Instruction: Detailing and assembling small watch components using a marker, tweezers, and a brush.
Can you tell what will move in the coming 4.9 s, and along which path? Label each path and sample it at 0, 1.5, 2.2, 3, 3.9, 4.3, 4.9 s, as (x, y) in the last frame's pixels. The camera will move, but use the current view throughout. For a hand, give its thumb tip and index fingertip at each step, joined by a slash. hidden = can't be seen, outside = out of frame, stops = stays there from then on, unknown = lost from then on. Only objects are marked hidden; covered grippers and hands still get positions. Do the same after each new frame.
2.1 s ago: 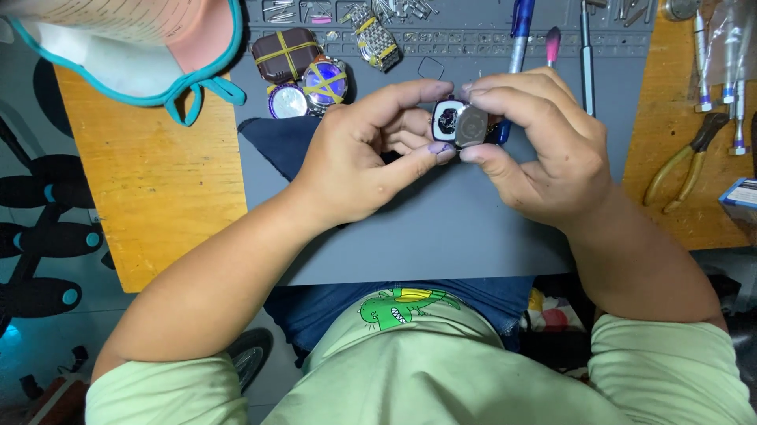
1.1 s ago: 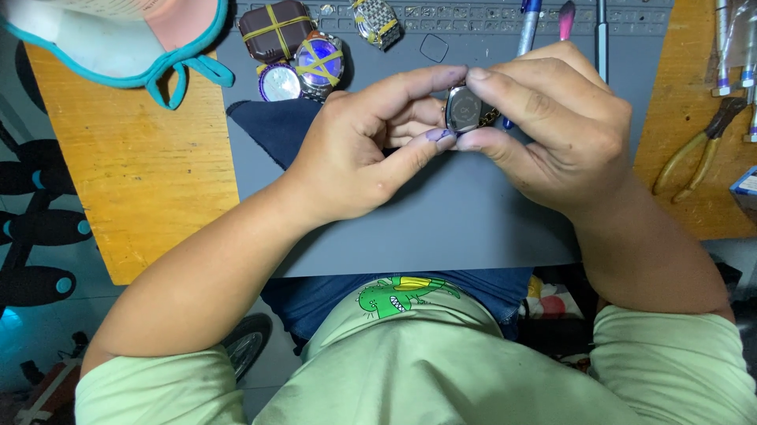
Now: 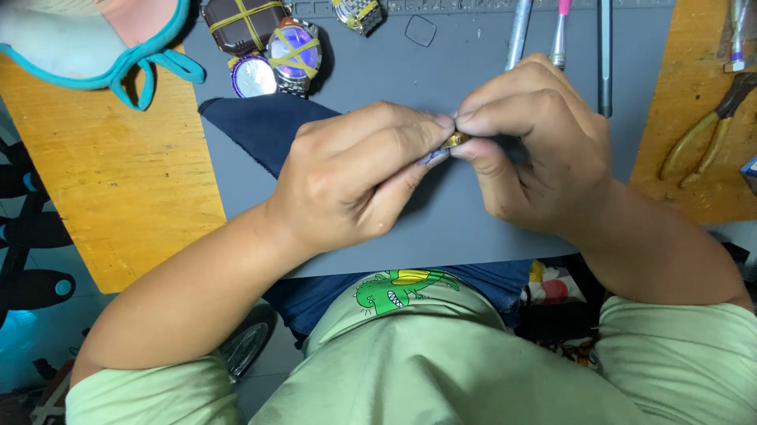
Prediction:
gold watch with chain bracelet: (455, 138) (452, 132) (460, 141) (427, 107) (449, 121) stops
purple-edged watch crystal: hidden hidden (463, 119) (426, 107) (423, 92) (381, 121) (384, 152)
left hand: (427, 148)/(446, 130) (430, 136)/(438, 124) (438, 138)/(452, 135) (433, 130)/(424, 62) (416, 111)/(421, 72) (373, 128)/(388, 116) (375, 155)/(393, 148)
right hand: (467, 145)/(472, 123) (464, 126)/(475, 121) (478, 135)/(479, 125) (466, 38)/(491, 0) (434, 80)/(480, 40) outside/(592, 15) (516, 49)/(539, 56)

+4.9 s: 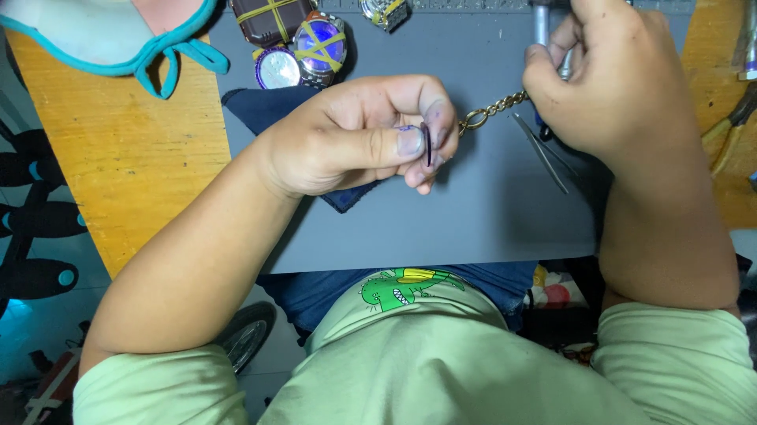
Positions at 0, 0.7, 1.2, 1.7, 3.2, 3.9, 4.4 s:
purple-edged watch crystal: (425, 144) (433, 138) (438, 131) (445, 138) stops
blue and silver marker: (542, 41) (595, 57) (598, 7) (619, 170) (609, 198) (605, 196) (602, 203)
left hand: (417, 146)/(432, 141) (423, 141)/(438, 134) (428, 133)/(445, 124) (438, 136)/(455, 133) (444, 144)/(459, 143) (444, 146)/(462, 138) (442, 142)/(461, 136)
right hand: (542, 52)/(565, 59) outside/(618, 2) outside (554, 166)/(560, 133) (515, 186)/(512, 156) (525, 197)/(523, 162) (524, 204)/(519, 170)

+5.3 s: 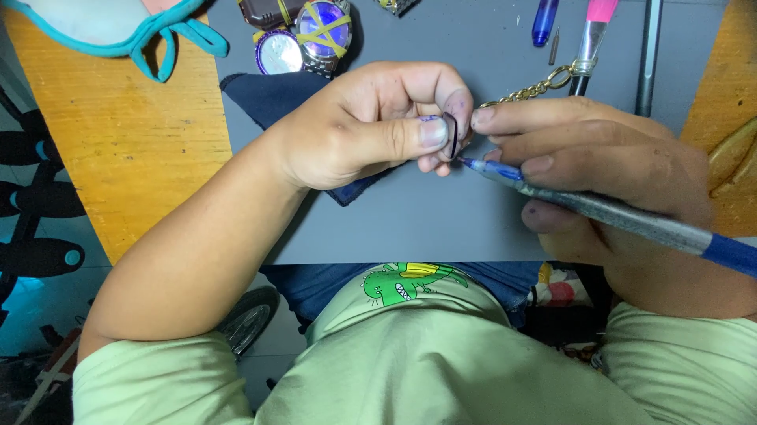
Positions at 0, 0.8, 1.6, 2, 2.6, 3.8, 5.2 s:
purple-edged watch crystal: (450, 136) (452, 148) (450, 147) (445, 158) (450, 156) (452, 150) (454, 148)
blue and silver marker: (615, 214) (624, 214) (614, 222) (623, 222) (614, 223) (626, 228) (624, 239)
left hand: (442, 135)/(463, 130) (438, 155)/(459, 142) (442, 151)/(454, 143) (436, 172)/(445, 144) (439, 158)/(451, 149) (439, 148)/(457, 138) (442, 151)/(455, 143)
right hand: (536, 209)/(531, 168) (544, 215)/(546, 176) (535, 214)/(535, 183) (562, 201)/(573, 183) (537, 195)/(542, 186) (546, 211)/(543, 184) (540, 205)/(539, 181)

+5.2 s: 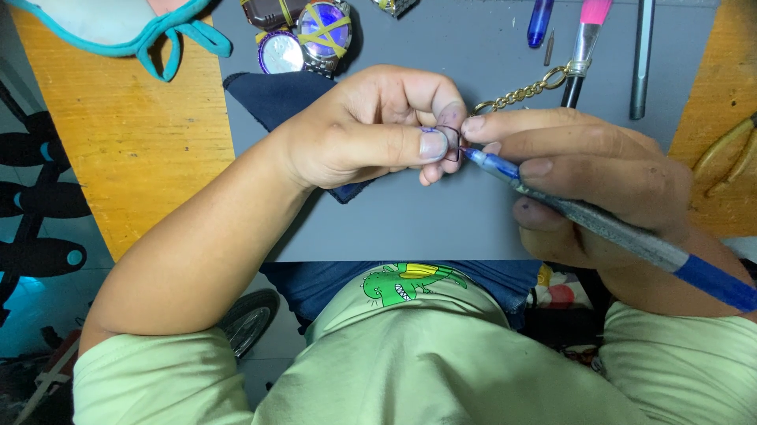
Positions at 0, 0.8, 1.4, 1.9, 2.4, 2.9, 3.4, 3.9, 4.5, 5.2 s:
purple-edged watch crystal: (448, 144) (449, 137) (449, 135) (450, 133) (451, 136) (449, 131) (451, 135) (450, 132) stops
blue and silver marker: (610, 229) (609, 230) (606, 229) (605, 228) (613, 209) (604, 222) (607, 217) (606, 216) (601, 224) (592, 231)
right hand: (531, 197)/(530, 174) (530, 203)/(525, 178) (525, 208)/(526, 181) (524, 208)/(522, 172) (531, 190)/(542, 159) (521, 192)/(522, 163) (528, 193)/(535, 158) (525, 188)/(530, 156) (518, 202)/(518, 172) (506, 215)/(507, 178)

